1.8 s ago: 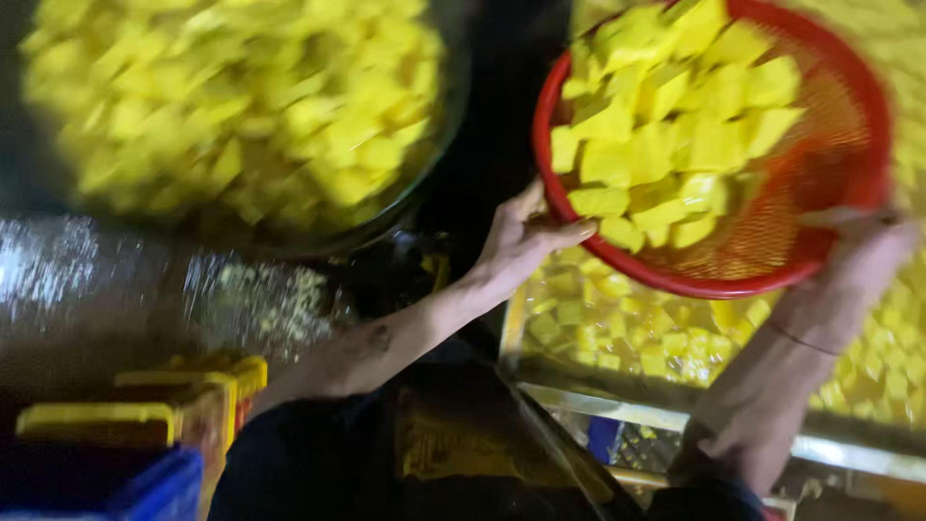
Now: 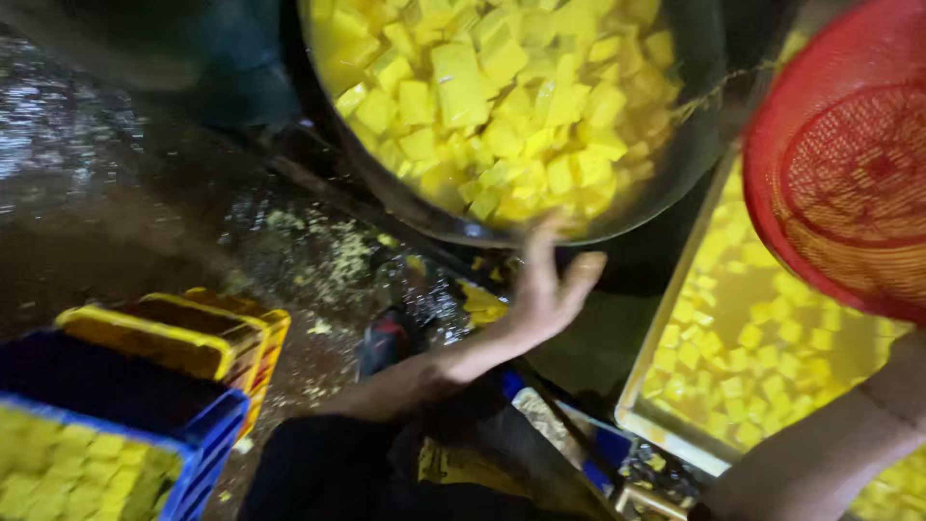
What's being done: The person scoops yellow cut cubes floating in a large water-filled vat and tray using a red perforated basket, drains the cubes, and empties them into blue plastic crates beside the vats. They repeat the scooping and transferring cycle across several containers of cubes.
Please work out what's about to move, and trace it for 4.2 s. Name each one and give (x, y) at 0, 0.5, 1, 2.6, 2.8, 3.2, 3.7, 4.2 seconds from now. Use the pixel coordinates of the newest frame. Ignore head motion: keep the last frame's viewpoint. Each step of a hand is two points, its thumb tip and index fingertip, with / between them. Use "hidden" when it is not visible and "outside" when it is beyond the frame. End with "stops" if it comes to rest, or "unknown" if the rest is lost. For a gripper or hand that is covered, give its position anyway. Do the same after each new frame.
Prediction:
red perforated basket: (854, 166) (783, 297) (755, 356) hidden (901, 282) (824, 267) (793, 325) (756, 378)
left hand: (589, 253)/(556, 210) (540, 166)/(437, 121) (482, 256)/(390, 191) (591, 261)/(610, 183) (551, 216)/(576, 175) (578, 241)/(620, 176) (597, 245)/(629, 187) (615, 280)/(639, 218)
right hand: (892, 311)/outside (774, 392)/(833, 387) (725, 448)/(778, 451) unknown

